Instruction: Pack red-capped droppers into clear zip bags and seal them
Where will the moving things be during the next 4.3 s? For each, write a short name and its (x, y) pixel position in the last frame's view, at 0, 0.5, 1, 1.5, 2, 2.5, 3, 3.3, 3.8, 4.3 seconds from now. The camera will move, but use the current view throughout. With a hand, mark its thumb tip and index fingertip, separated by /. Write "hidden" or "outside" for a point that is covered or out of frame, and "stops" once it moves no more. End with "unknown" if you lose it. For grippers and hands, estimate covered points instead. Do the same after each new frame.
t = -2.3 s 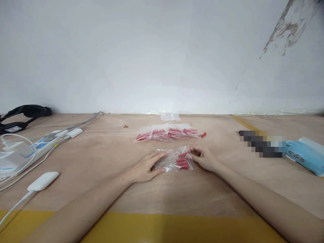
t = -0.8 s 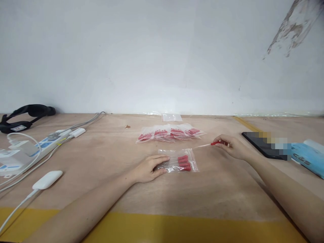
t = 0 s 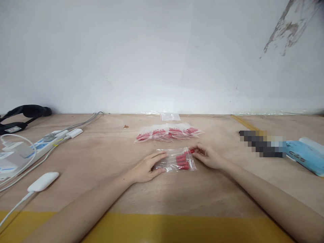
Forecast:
red-capped dropper: (185, 153) (179, 154) (174, 155) hidden hidden hidden hidden hidden hidden hidden
clear zip bag of red-capped droppers: (175, 160) (175, 160) (175, 160) (173, 160) (174, 158) (176, 157) (175, 154) (176, 155) (178, 152) (178, 153)
right hand: (192, 154)/(190, 151) (188, 151)/(187, 151) (184, 148)/(186, 152) (183, 157)/(183, 154) (187, 173)/(180, 159) (189, 164)/(185, 163) (189, 160)/(192, 164) (187, 160)/(189, 162) (183, 159)/(183, 160) (184, 158)/(185, 161)

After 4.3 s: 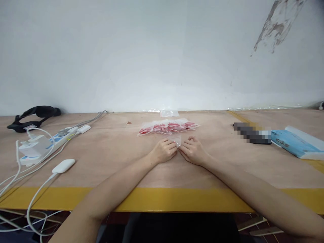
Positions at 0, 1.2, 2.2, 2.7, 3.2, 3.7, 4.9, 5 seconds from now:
clear zip bag of red-capped droppers: (176, 142) (175, 141) (177, 142) (184, 144) (208, 133) stops
clear zip bag of red-capped droppers: hidden hidden hidden hidden hidden (150, 127) (171, 144) (171, 143)
left hand: (177, 149)/(174, 151) (176, 150)/(176, 149) (168, 146)/(168, 146) (169, 147)/(170, 141) (156, 133)/(159, 125) (158, 129)/(160, 128) (165, 151)/(165, 152) (167, 150)/(169, 150)
right hand: (181, 147)/(182, 150) (179, 147)/(178, 148) (185, 147)/(186, 149) (186, 150)/(180, 150) (213, 136)/(207, 136) (194, 138)/(191, 137) (182, 151)/(182, 154) (180, 151)/(180, 153)

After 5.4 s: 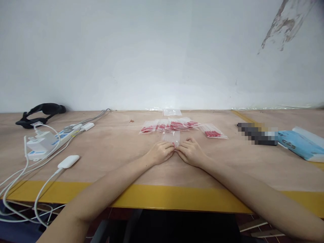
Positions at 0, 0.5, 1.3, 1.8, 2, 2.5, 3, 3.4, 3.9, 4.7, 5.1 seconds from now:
clear zip bag of red-capped droppers: (173, 140) (173, 140) (174, 143) (194, 129) (213, 119) (210, 129) (213, 129) stops
clear zip bag of red-capped droppers: (148, 127) (148, 127) (148, 127) (149, 127) (149, 128) (149, 140) (178, 144) (178, 141) (176, 142) stops
left hand: (174, 150)/(175, 150) (173, 149)/(173, 150) (168, 150)/(165, 151) (149, 135)/(148, 125) (148, 134)/(149, 129) (149, 151)/(154, 146) (175, 154)/(180, 147) (169, 150)/(173, 147) (169, 151)/(166, 153) (176, 149)/(175, 151) (172, 148)/(171, 148)
right hand: (178, 150)/(176, 150) (179, 149)/(179, 151) (182, 151)/(181, 148) (207, 127)/(202, 126) (223, 121)/(221, 119) (215, 133)/(214, 132) (189, 160)/(182, 151) (187, 151)/(183, 150) (187, 147)/(187, 150) (178, 148)/(179, 151) (184, 146)/(186, 149)

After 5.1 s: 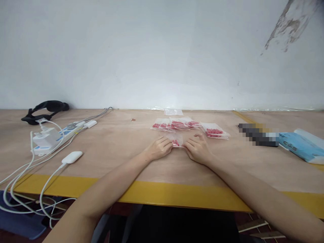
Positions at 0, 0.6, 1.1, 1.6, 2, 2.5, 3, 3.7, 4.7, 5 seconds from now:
clear zip bag of red-capped droppers: (176, 140) (177, 142) (197, 126) (212, 127) stops
clear zip bag of red-capped droppers: hidden (192, 123) (192, 123) (192, 123) (186, 123) (172, 127) (178, 129) (177, 134) stops
pile of filled zip bags: (176, 124) (176, 124) (176, 124) (171, 124) (160, 124) (142, 125) (139, 125) stops
left hand: (173, 146)/(171, 147) (171, 149)/(169, 149) (168, 138)/(168, 129) (184, 130)/(182, 122) (171, 130)/(172, 124) (158, 134)/(159, 124) (161, 135)/(159, 137) (169, 137)/(169, 131) (167, 142)/(168, 143) (179, 143)/(179, 143)
right hand: (185, 145)/(187, 148) (183, 150)/(181, 145) (209, 126)/(203, 124) (220, 132)/(219, 130) (196, 129)/(191, 122) (173, 133)/(170, 130) (180, 137)/(178, 132) (189, 141)/(182, 136) (184, 142)/(184, 143) (182, 142)/(181, 143)

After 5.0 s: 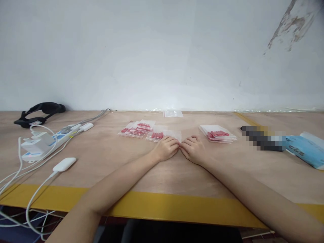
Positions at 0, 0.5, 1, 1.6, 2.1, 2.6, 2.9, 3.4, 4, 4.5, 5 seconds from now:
clear zip bag of red-capped droppers: (174, 138) (174, 138) (177, 139) (179, 136) (201, 131) (203, 130) (203, 130) (203, 130) (203, 130) (203, 130) hidden
clear zip bag of red-capped droppers: (157, 133) (157, 133) (157, 133) (159, 133) (162, 134) (172, 136) (173, 136) (173, 136) (173, 137) (175, 137) (181, 132)
left hand: (179, 148)/(179, 147) (179, 145)/(178, 147) (169, 144)/(167, 147) (165, 145)/(165, 134) (165, 144)/(166, 137) (168, 146)/(171, 144) (167, 145)/(169, 145) (177, 145)/(178, 145) (178, 143)/(178, 144) (168, 143)/(165, 145) (159, 135)/(159, 128)
right hand: (182, 146)/(181, 147) (183, 145)/(181, 146) (190, 144)/(189, 146) (192, 139)/(186, 138) (206, 135)/(206, 133) (182, 144)/(183, 145) (181, 143)/(182, 143) (182, 144)/(181, 144) (183, 143)/(183, 145) (188, 142)/(188, 144) (193, 134)/(188, 134)

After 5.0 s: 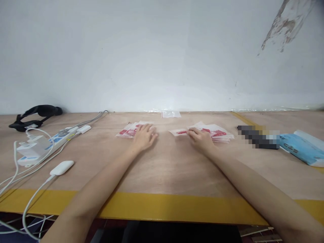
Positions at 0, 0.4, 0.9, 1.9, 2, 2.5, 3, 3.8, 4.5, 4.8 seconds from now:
clear zip bag of red-capped droppers: (180, 132) (199, 131) (199, 129) (199, 129) (199, 129) (199, 129) (199, 129) (199, 129) hidden hidden
clear zip bag of red-capped droppers: (145, 126) (146, 126) (166, 134) (171, 138) (171, 138) (171, 136) (172, 136) (172, 137) (196, 124) (210, 130)
clear zip bag of red-capped droppers: hidden hidden (145, 129) (145, 129) (145, 129) (145, 129) (145, 129) (145, 129) (146, 129) (156, 133)
left hand: (158, 136)/(158, 129) (145, 130)/(148, 128) (171, 139)/(173, 139) (171, 146)/(174, 142) (171, 146)/(174, 142) (177, 144)/(177, 144) (177, 143)/(175, 144) (166, 144)/(165, 145) (149, 136)/(150, 132) (157, 139)/(160, 137)
right hand: (191, 135)/(187, 134) (209, 135)/(208, 133) (182, 141)/(182, 138) (183, 142)/(182, 144) (183, 142)/(182, 144) (181, 143)/(182, 144) (182, 142)/(183, 144) (182, 143)/(181, 142) (205, 127)/(201, 128) (220, 132)/(218, 131)

